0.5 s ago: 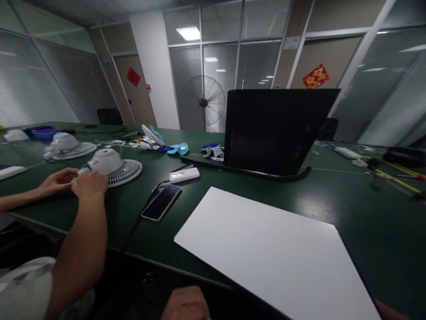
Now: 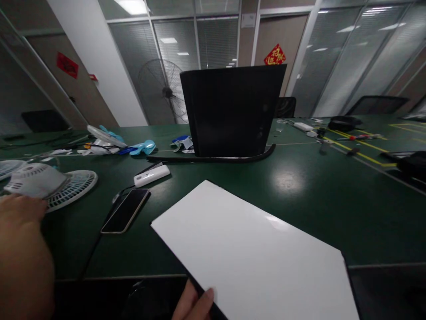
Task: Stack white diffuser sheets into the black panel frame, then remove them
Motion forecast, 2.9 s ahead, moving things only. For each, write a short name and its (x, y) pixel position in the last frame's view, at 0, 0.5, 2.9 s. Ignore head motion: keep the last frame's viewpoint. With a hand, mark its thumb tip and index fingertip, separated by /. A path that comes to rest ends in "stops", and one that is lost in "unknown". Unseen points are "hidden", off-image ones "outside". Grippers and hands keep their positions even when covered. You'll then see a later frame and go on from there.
black panel frame: hidden (351, 269) (234, 215)

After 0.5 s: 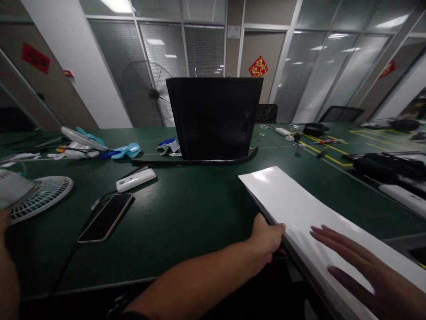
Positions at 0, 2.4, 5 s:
black panel frame: (313, 253) (217, 215) (217, 215)
white diffuser plate: (313, 227) hidden (306, 178)
left hand: (286, 225)/(275, 218) outside (172, 259)/(175, 239)

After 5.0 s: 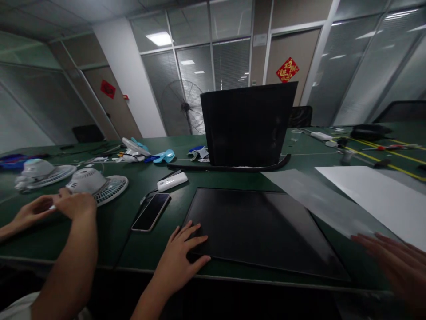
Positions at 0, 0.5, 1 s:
frosted diffuser sheet: hidden (279, 224) (255, 223)
left hand: (205, 258)/(207, 239) (208, 247)/(207, 233) (206, 246)/(204, 223)

